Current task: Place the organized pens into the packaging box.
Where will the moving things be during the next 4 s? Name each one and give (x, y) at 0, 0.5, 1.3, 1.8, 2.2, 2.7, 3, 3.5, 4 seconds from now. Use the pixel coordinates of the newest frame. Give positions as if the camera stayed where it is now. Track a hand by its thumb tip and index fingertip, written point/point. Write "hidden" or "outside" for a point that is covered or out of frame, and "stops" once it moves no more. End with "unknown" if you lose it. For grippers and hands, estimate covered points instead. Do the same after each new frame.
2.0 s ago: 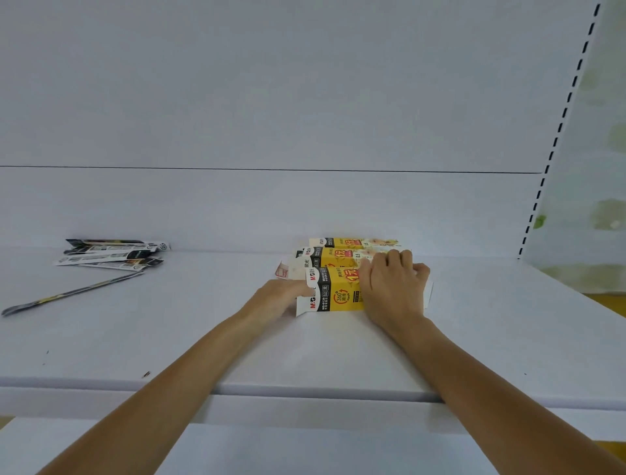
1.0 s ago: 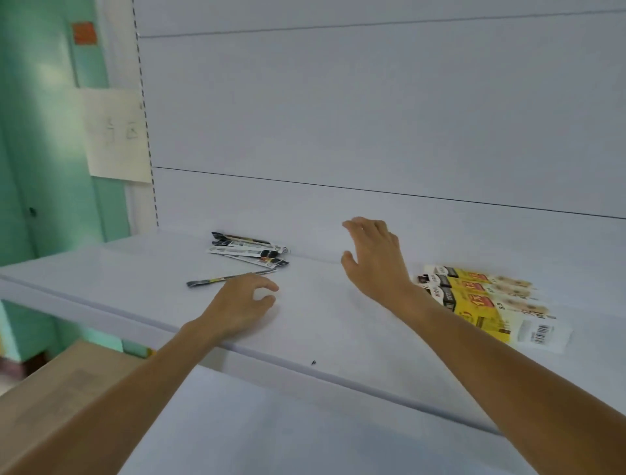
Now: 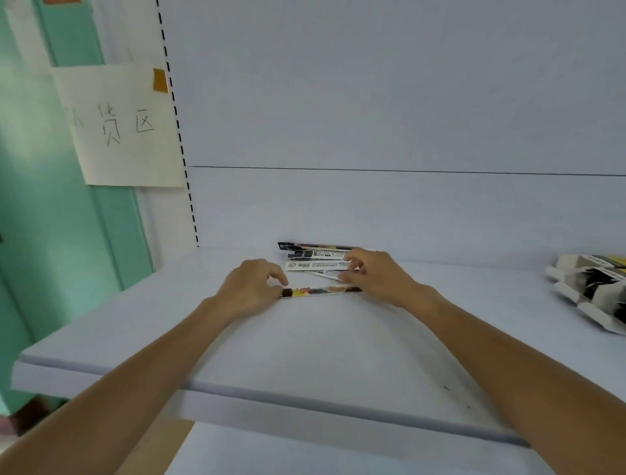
bunch of wrapped pens: (318, 291) (311, 293) (310, 289) (315, 300) (308, 301) (319, 278) (333, 280) (322, 294) (320, 280)
left hand: (284, 284)/(289, 282) (278, 283)/(286, 285) (276, 291)/(288, 271) (283, 291)/(283, 258) (286, 301)/(288, 259) (279, 274)/(272, 281) (299, 277)/(293, 285) (297, 294)/(287, 293) (297, 279)/(294, 280)
right hand: (339, 275)/(342, 263) (347, 274)/(345, 276) (365, 251)/(362, 247) (352, 266)/(342, 263) (308, 313)/(314, 292) (334, 246)/(343, 240) (358, 224)/(343, 247) (345, 306)/(351, 270) (341, 254)/(353, 281)

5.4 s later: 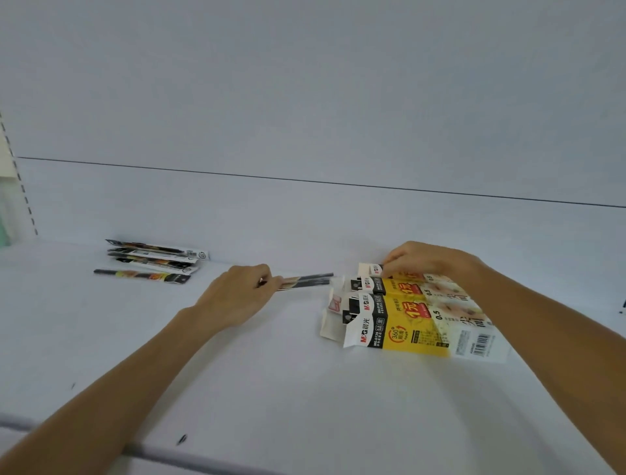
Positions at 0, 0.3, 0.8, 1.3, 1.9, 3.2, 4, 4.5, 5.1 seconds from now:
yellow pen packaging box: (411, 272) (408, 271) (369, 247) (434, 466) (460, 468) (423, 394) (420, 369) (419, 344) (381, 330)
bunch of wrapped pens: (289, 283) (245, 290) (234, 254) (301, 344) (321, 354) (327, 355) hidden hidden hidden
left hand: (281, 274)/(266, 294) (234, 280)/(219, 303) (214, 244)/(207, 260) (287, 324)/(267, 314) (301, 333)/(288, 336) (306, 350)/(308, 326) (342, 360)/(334, 362) (348, 342)/(345, 324) (37, 319)/(45, 303)
right hand: (378, 276)/(383, 278) (387, 280)/(383, 268) (341, 257)/(338, 215) (385, 385)/(369, 296) (389, 389)/(381, 325) (380, 373)/(392, 311) (400, 364)/(414, 337) (398, 348)/(408, 311) (123, 237)/(116, 182)

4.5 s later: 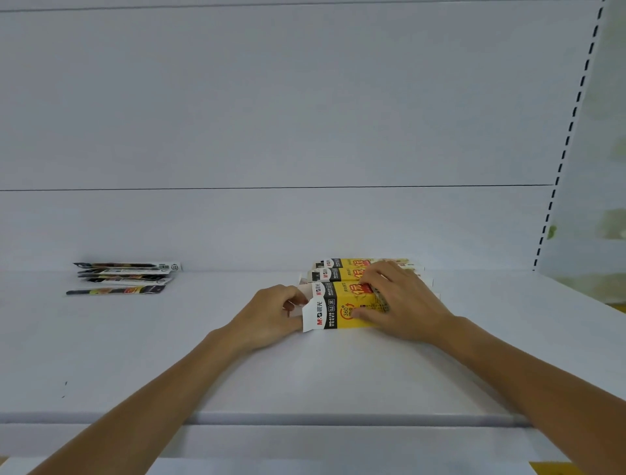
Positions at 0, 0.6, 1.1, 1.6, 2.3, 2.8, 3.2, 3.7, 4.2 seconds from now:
bunch of wrapped pens: (115, 291) (115, 291) (94, 290) (78, 309) (33, 312) (30, 310) (33, 306) (30, 310) (9, 317)
left hand: (312, 318)/(309, 304) (23, 331)/(28, 317) (3, 296)/(14, 293) (83, 293)/(81, 298) (16, 304)/(40, 292) (6, 300)/(29, 299) (9, 306)/(22, 305) outside/(16, 296) outside/(2, 308)
right hand: (350, 312)/(359, 285) (100, 250)/(89, 201) (117, 286)/(112, 287) (122, 280)/(130, 274) (109, 265)/(106, 261) (33, 289)/(44, 289) (121, 279)/(122, 278) (76, 287)/(87, 284) (81, 257)/(74, 266)

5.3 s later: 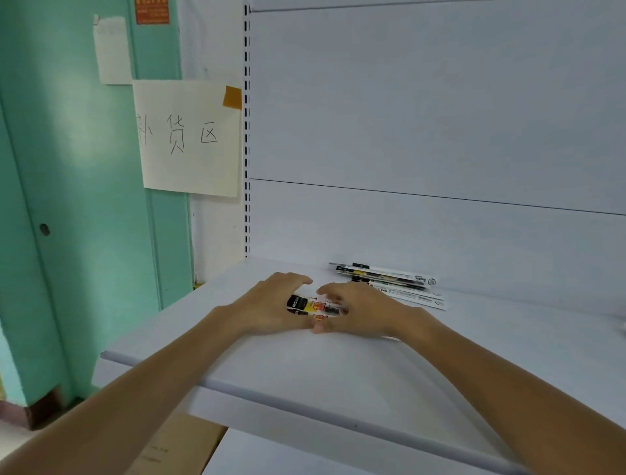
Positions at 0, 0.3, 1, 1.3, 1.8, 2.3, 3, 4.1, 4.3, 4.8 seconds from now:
bunch of wrapped pens: (335, 310) (340, 316) (371, 294) (440, 306) outside outside outside hidden hidden hidden
left hand: (320, 318)/(316, 277) (312, 311)/(319, 303) (371, 301)/(365, 292) (454, 307)/(447, 298) outside outside outside outside outside outside
right hand: (312, 327)/(315, 286) (355, 294)/(355, 303) (411, 270)/(407, 277) (491, 281)/(473, 281) outside outside outside outside outside outside

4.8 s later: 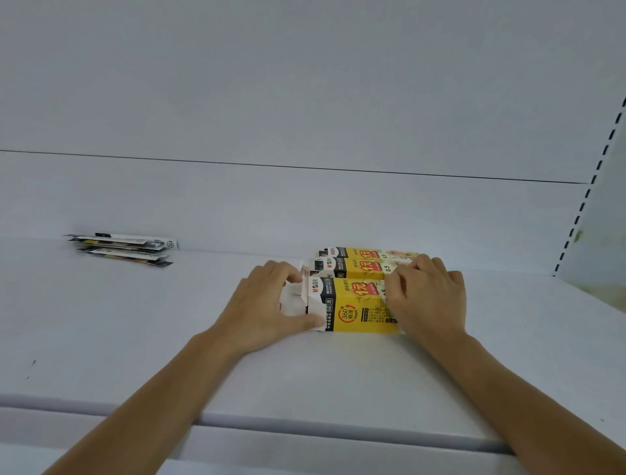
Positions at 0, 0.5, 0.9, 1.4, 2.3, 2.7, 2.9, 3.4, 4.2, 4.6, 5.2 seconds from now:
yellow pen packaging box: (364, 304) (362, 301) (346, 306) stops
bunch of wrapped pens: hidden hidden hidden (98, 253) (54, 256) outside (3, 283) (19, 284) (26, 285) outside (30, 277)
left hand: (329, 325)/(308, 283) (324, 310)/(313, 305) (142, 288)/(152, 275) (4, 258)/(21, 253) (11, 243)/(26, 242) outside outside/(26, 263) outside/(29, 261) (6, 277)/(20, 257) (0, 255)/outside outside/(19, 242)
right hand: (400, 275)/(402, 294) (388, 264)/(392, 243) (220, 209)/(220, 163) (122, 257)/(130, 244) (107, 264)/(99, 260) (97, 253)/(94, 258) (73, 246)/(79, 248) (98, 256)/(113, 255) (93, 232)/(102, 244) (69, 244)/(77, 243) (14, 283)/(26, 259)

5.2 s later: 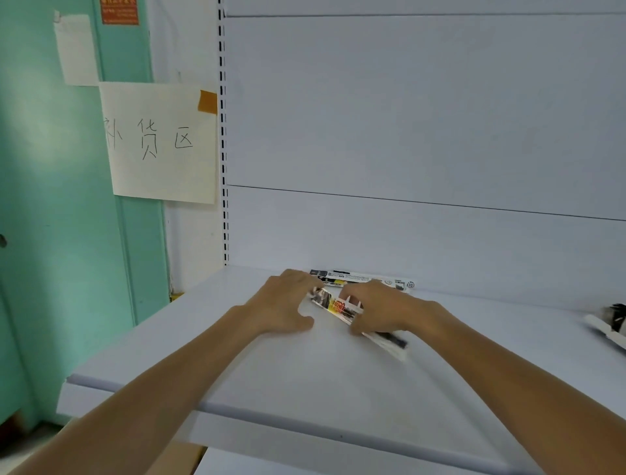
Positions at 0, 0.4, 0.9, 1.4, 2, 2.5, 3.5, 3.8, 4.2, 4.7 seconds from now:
bunch of wrapped pens: (352, 319) (353, 322) (357, 317) (363, 316) (363, 325) (361, 318) (625, 335) outside outside outside
left hand: (315, 316)/(325, 281) (334, 309)/(341, 307) (345, 322)/(339, 311) (356, 306)/(342, 316) (350, 322)/(342, 315) (355, 320)/(340, 314) outside/(584, 340) outside outside outside
right hand: (350, 327)/(337, 300) (360, 317)/(364, 324) (366, 331)/(377, 326) (369, 313)/(392, 323) (369, 330)/(382, 326) (366, 328)/(394, 324) outside outside outside outside

